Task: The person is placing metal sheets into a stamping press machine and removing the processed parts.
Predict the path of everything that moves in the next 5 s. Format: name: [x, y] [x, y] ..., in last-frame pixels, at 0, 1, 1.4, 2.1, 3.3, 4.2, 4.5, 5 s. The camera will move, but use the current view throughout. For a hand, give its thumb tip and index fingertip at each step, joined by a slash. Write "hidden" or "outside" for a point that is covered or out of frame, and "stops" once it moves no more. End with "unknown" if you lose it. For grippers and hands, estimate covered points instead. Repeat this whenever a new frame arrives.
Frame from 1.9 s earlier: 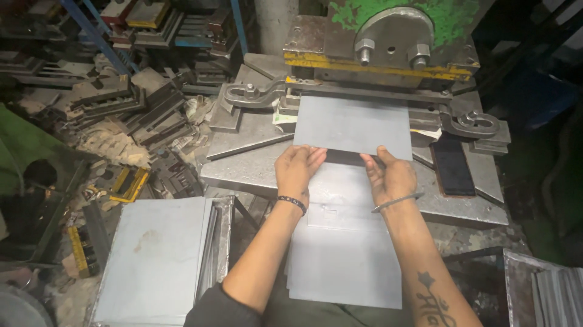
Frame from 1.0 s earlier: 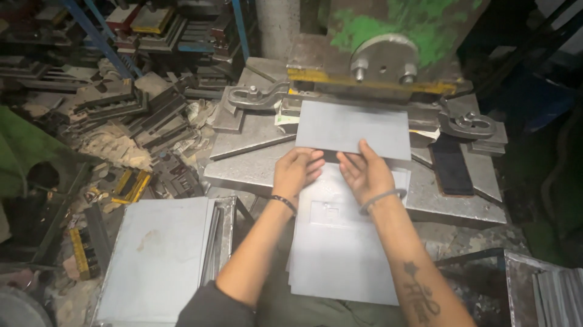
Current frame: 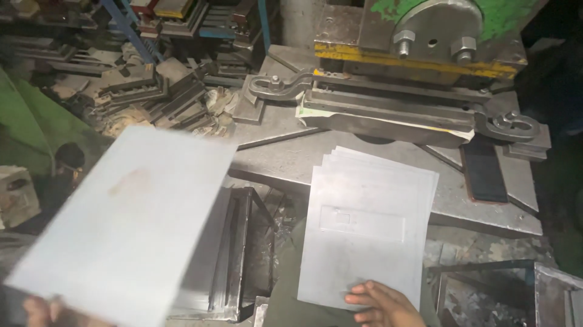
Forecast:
grey metal sheet: [132, 223] [405, 121] [388, 119] [386, 116] [368, 244] stops
grey metal sheet: hidden [180, 243] [180, 243] [180, 243] hidden [405, 122] [398, 119] [386, 118]
left hand: [114, 316]/[117, 291] [345, 144]/[351, 150] [329, 142]/[334, 147] [330, 137]/[335, 141] unknown
right hand: [369, 280]/[358, 291] [410, 150]/[405, 152] [393, 147]/[389, 147] [393, 142]/[388, 146] [372, 274]/[362, 283] [413, 155]/[408, 158] [407, 149]/[402, 152] [393, 148]/[389, 150]

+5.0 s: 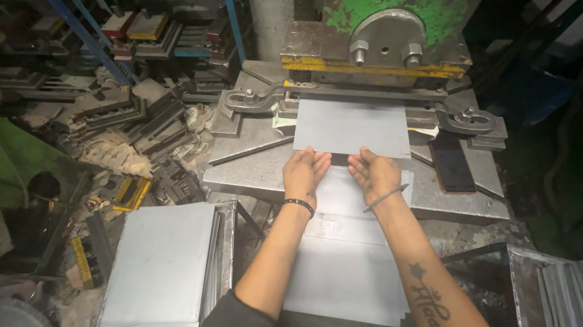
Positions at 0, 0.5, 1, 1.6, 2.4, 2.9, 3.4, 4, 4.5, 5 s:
grey metal sheet: [352, 122] [352, 121] [352, 123] [356, 121] [352, 243] [347, 246] stops
grey metal sheet: [159, 262] [159, 262] [159, 262] [159, 262] [159, 262] [160, 266] [177, 238] [212, 181] [370, 157] [367, 126]
right hand: [364, 149]/[361, 151] [364, 148]/[361, 151] [364, 150]/[360, 153] [368, 146]/[362, 151] [368, 293]/[356, 307] [353, 270]/[342, 282] [350, 275]/[342, 288] [343, 285]/[333, 290] [387, 204]/[377, 208] [379, 145]/[376, 148]

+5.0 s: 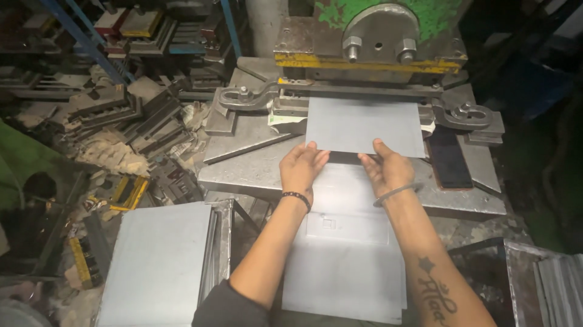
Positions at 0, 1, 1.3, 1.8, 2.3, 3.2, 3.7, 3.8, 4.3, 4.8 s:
grey metal sheet: [364, 122] [351, 121] [352, 120] [359, 152] [344, 240] stops
grey metal sheet: [157, 263] [157, 263] [157, 263] [157, 263] [143, 273] [128, 284] [148, 268] [146, 269] [157, 282] [199, 193]
left hand: [313, 146]/[318, 146] [300, 143]/[305, 143] [300, 142]/[304, 141] [201, 214]/[177, 213] unknown
right hand: [377, 141]/[374, 144] [363, 141]/[363, 147] [365, 142]/[362, 149] [362, 223]/[349, 221] [354, 264]/[343, 275] [349, 260]/[340, 271] [344, 252]/[339, 263] [348, 245]/[343, 256] [349, 261]/[343, 268] [278, 292]/[286, 243]

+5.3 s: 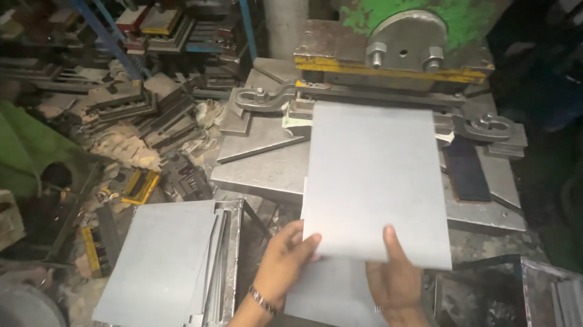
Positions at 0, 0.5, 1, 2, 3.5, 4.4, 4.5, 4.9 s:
grey metal sheet: [375, 180] [387, 147] [381, 124] [367, 122] [354, 257] stops
grey metal sheet: [159, 263] [159, 263] [159, 263] [159, 263] [88, 247] [388, 142] [386, 132] [371, 127]
left hand: [317, 234]/[304, 216] [331, 193]/[328, 176] [322, 150]/[322, 144] [309, 150]/[311, 143] [15, 238]/[29, 227] [342, 160]/[344, 158] [339, 156]/[341, 155] [320, 155]/[322, 151]
right hand: [383, 231]/[391, 213] [411, 198]/[405, 197] [400, 162]/[397, 161] [396, 159]/[393, 161] [364, 280]/[354, 293] [411, 180]/[407, 182] [409, 164]/[405, 165] [391, 155]/[389, 157]

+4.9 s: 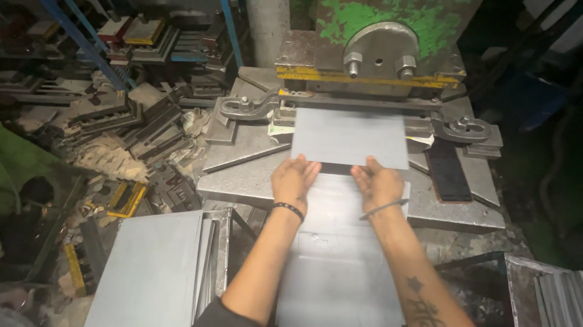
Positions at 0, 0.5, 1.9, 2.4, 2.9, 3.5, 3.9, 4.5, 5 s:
grey metal sheet: [350, 131] [347, 128] [348, 159] [341, 268] stops
grey metal sheet: [148, 272] [148, 272] [148, 272] hidden hidden [375, 162] [371, 150] [353, 134] [347, 132]
left hand: [302, 160]/[304, 156] [297, 154]/[304, 155] [217, 210]/[204, 209] unknown
right hand: [371, 158]/[370, 160] [368, 156]/[367, 162] [356, 201]/[346, 206] [357, 302]/[347, 317] [327, 304]/[317, 306] [391, 196]/[389, 202] [381, 181]/[377, 182] [371, 158]/[366, 161] [364, 156]/[360, 161]

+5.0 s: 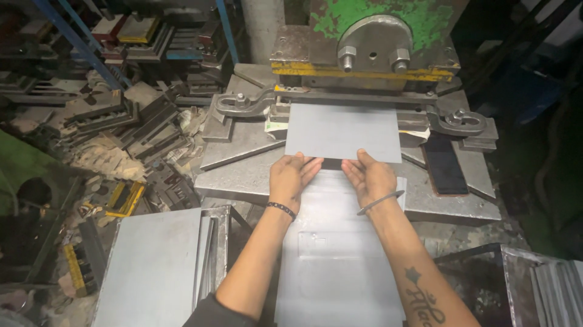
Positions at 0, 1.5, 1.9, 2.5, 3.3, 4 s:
grey metal sheet: [343, 126] [341, 261] stops
grey metal sheet: [149, 270] hidden [115, 280] [346, 177] [348, 127] [347, 122]
right hand: [362, 151]/[358, 155] [359, 301]/[347, 320] [348, 294]/[336, 309] [367, 252]/[355, 242] [365, 148]/[361, 151] [362, 144]/[359, 149]

